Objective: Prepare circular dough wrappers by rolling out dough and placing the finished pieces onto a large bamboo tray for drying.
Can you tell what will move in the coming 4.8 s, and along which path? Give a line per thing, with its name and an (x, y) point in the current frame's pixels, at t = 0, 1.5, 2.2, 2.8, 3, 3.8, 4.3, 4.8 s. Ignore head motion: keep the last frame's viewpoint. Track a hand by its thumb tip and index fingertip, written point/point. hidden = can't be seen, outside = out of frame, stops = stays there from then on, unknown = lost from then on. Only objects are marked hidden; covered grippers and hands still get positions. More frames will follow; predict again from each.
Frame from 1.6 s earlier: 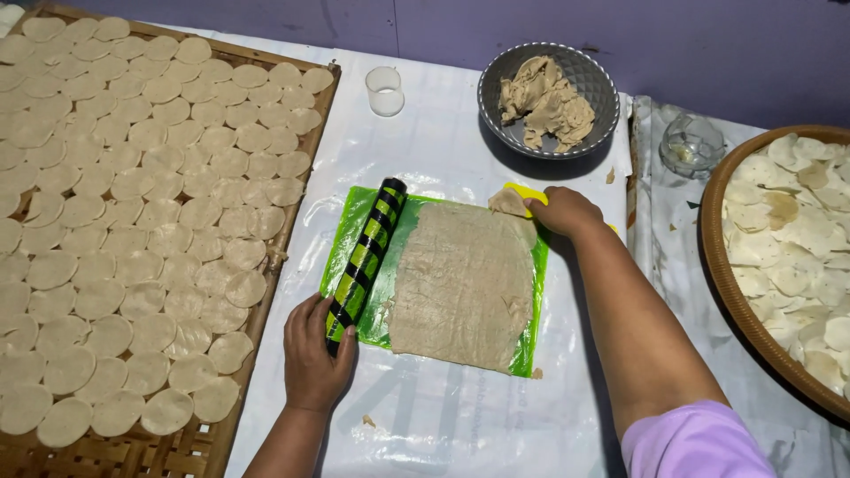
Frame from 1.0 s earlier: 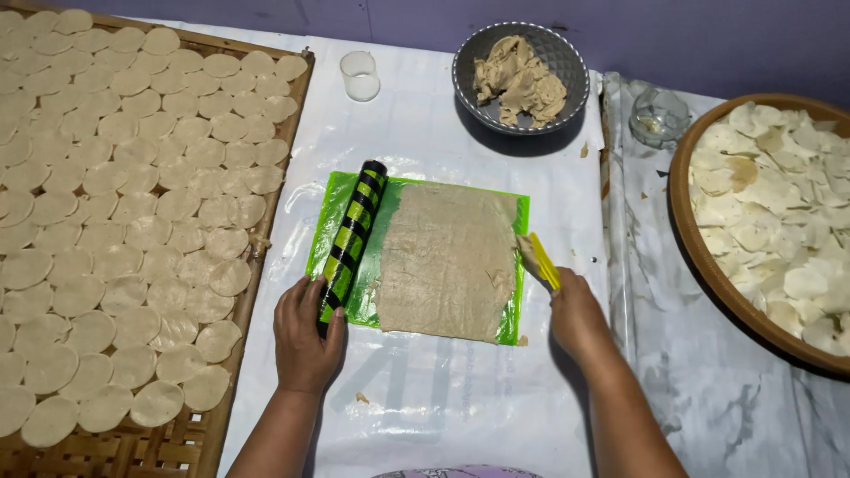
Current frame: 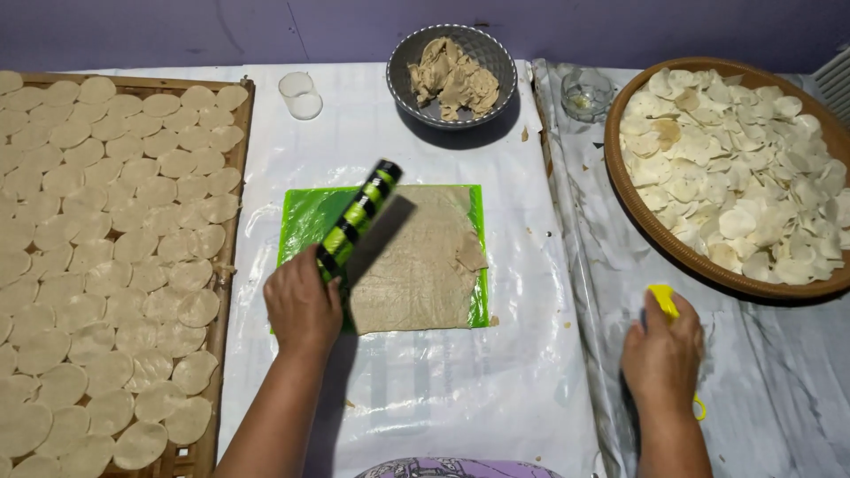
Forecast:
green and black striped rolling pin: (352, 226) (440, 223) (447, 183) (456, 249) (456, 258) (450, 291) (451, 315) (459, 347)
yellow plastic spatula: (677, 339) (683, 356) (683, 356) (683, 356) (683, 356) (683, 356) (683, 356) (669, 349)
left hand: (337, 283)/(313, 247) (429, 208)/(419, 182) (426, 200)/(417, 172) (440, 194)/(424, 186) (434, 214)/(421, 192) (428, 271)/(416, 243) (424, 289)/(408, 255) (409, 377)/(399, 343)
right hand: (635, 328)/(648, 296) (479, 209)/(493, 190) (493, 193)/(498, 173) (490, 200)/(499, 186) (484, 212)/(489, 196) (480, 274)/(488, 249) (473, 290)/(477, 264) (621, 343)/(637, 316)

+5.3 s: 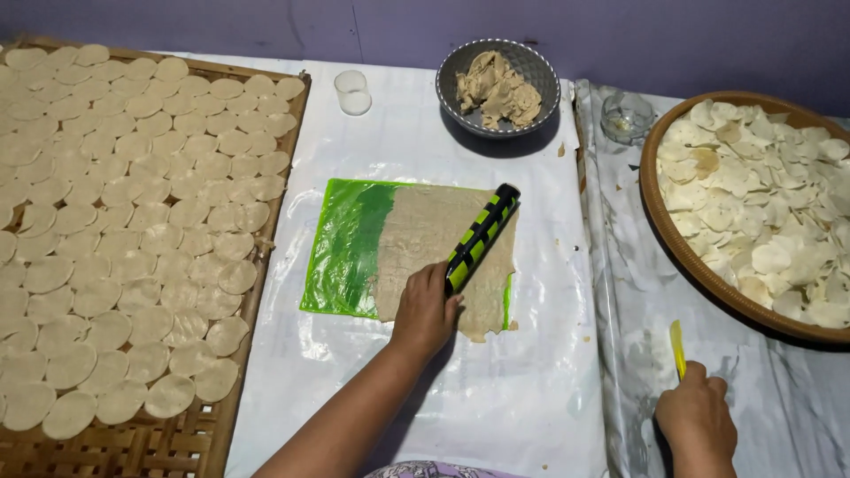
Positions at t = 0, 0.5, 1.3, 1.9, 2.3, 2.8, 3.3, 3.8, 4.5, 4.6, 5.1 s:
green and black striped rolling pin: (474, 248) (461, 245) (462, 260) (460, 247) (458, 251) (452, 249) (436, 235) (455, 251) (455, 251) (455, 251) (466, 253)
yellow plastic spatula: (684, 376) (590, 162) (539, 86) (509, 109) (503, 113) (486, 107) (392, 237) (463, 245) (555, 290) (561, 310) (562, 323)
gray bowl of dough: (498, 88) (498, 88) (498, 88) (498, 88) (469, 103) (436, 118) (442, 110) stops
scooped lump of dough: hidden hidden hidden (467, 113) (459, 111) (446, 96) (359, 229) (365, 234) (370, 236) stops
left hand: (457, 298)/(443, 263) (441, 316)/(425, 270) (438, 331)/(424, 299) (437, 321)/(423, 288) (438, 325)/(422, 289) (432, 322)/(417, 286) (390, 305)/(397, 293) (346, 229)/(336, 209) (385, 222)/(375, 190) (391, 221)/(372, 187) (349, 192)/(342, 176)
right hand: (681, 395)/(687, 375) (579, 150)/(582, 149) (510, 82)/(512, 82) (489, 105)/(494, 118) (480, 104)/(485, 120) (464, 96)/(471, 105) (389, 244)/(376, 218) (430, 249)/(455, 215) (526, 283)/(567, 268) (530, 304)/(576, 289) (478, 268)/(524, 254)

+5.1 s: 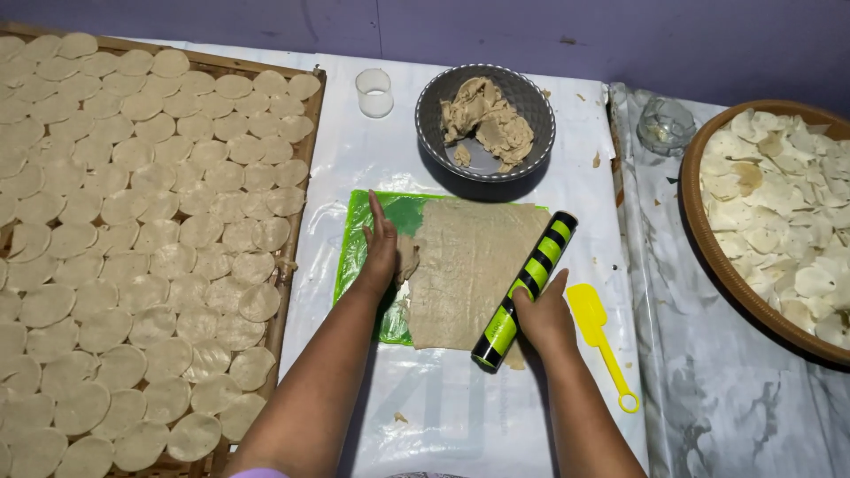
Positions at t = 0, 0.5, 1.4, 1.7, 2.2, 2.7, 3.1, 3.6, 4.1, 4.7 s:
green and black striped rolling pin: (525, 291) (450, 241) (415, 272) (416, 259) (419, 218) (419, 246) (414, 275) (412, 300) (401, 366) (415, 281)
left hand: (387, 216)/(373, 193) (354, 242)/(339, 213) (383, 261)/(378, 232) (386, 251)/(377, 222) (385, 170)/(371, 150) (384, 208)/(365, 176) (375, 250)/(369, 216) (380, 256)/(363, 222) (378, 377)/(361, 330) (389, 283)/(372, 246)
right hand: (519, 292)/(564, 274) (464, 287)/(468, 234) (432, 292)/(420, 253) (428, 259)/(444, 233) (438, 173)/(454, 159) (449, 201)/(463, 182) (444, 238)/(451, 219) (444, 249)/(454, 226) (442, 368)/(449, 320) (440, 291)/(467, 257)

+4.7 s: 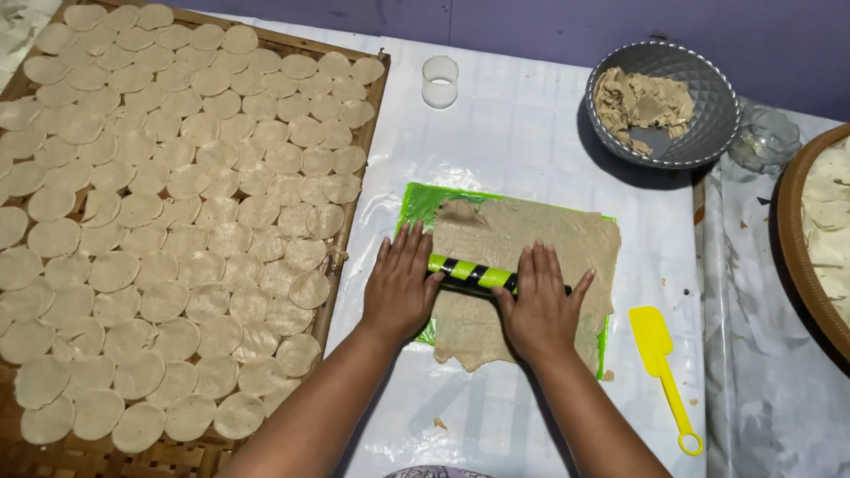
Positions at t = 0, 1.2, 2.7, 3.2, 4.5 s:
green and black striped rolling pin: (478, 278) (475, 209) (487, 188) (473, 226) (470, 220)
left hand: (444, 273)/(429, 234) (451, 214)/(439, 186) (435, 98)/(438, 92) (446, 211)/(439, 181) (448, 208)/(436, 166)
right hand: (495, 286)/(526, 253) (499, 225)/(498, 198) (511, 199)/(512, 169) (491, 238)/(505, 204) (658, 363)/(681, 360)

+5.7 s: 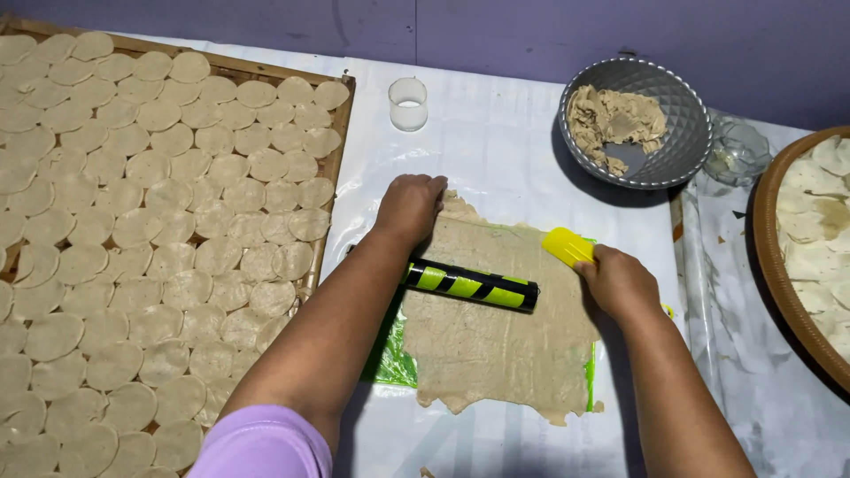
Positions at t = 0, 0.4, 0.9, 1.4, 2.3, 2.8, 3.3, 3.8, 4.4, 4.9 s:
green and black striped rolling pin: (445, 280) (446, 280) (459, 248) (504, 275) (429, 343) (422, 318) (421, 336) (408, 404) (423, 307) (426, 288)
yellow plastic spatula: (604, 270) (610, 286) stops
torn strip of dough: (456, 206) (431, 200) (354, 343) (393, 365) hidden hidden hidden hidden hidden hidden
left hand: (439, 207)/(442, 184) (410, 206)/(408, 186) (344, 346)/(351, 325) (407, 371)/(390, 349) (377, 330)/(369, 299) (370, 300)/(361, 263) (365, 303)/(350, 261) (336, 432)/(345, 396) (381, 290)/(366, 254) (384, 251)/(372, 216)
right hand: (583, 267)/(594, 258) (529, 284)/(537, 256) (485, 306)/(501, 269) (522, 344)/(546, 308) (444, 359)/(468, 320) (443, 304)/(452, 267) (441, 301)/(455, 265) (449, 443)/(437, 402) (442, 306)/(474, 271) (446, 257)/(457, 225)

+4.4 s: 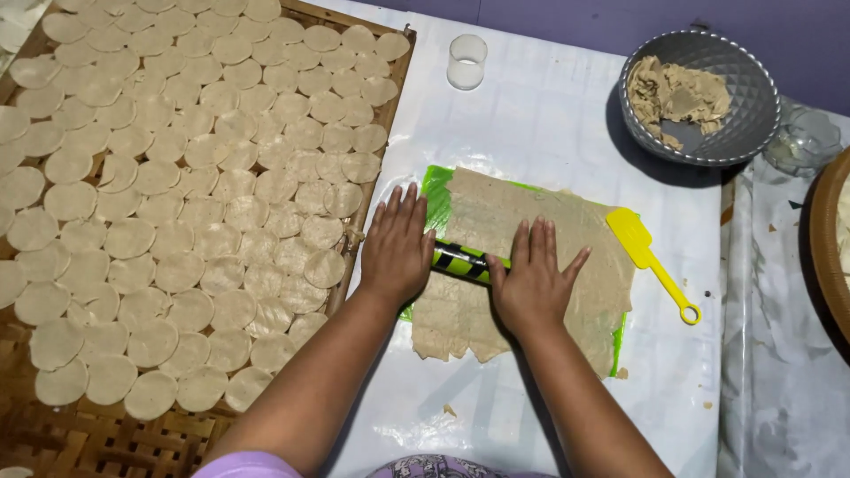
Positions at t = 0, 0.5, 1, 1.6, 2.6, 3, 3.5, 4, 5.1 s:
green and black striped rolling pin: (465, 263) (471, 236) (476, 250) (494, 176) (490, 278) (484, 325) (491, 388) (740, 372) (701, 370)
yellow plastic spatula: (651, 260) (651, 260) (651, 260) (651, 260) (651, 260) (651, 260) (651, 260) (651, 260) (469, 342)
left hand: (435, 232)/(424, 197) (440, 196)/(430, 164) (437, 259)/(426, 219) (464, 109)/(448, 90) (464, 206)/(446, 163) (456, 285)/(446, 241) (455, 392)/(439, 344) (466, 417)/(462, 369) (463, 413)/(464, 376)
right hand: (490, 255)/(523, 227) (499, 208)/(511, 181) (484, 282)/(515, 240) (526, 114)/(549, 97) (522, 226)/(531, 206) (507, 308)/(522, 270) (528, 411)/(546, 377) (707, 402)/(744, 418) (479, 354)/(470, 353)

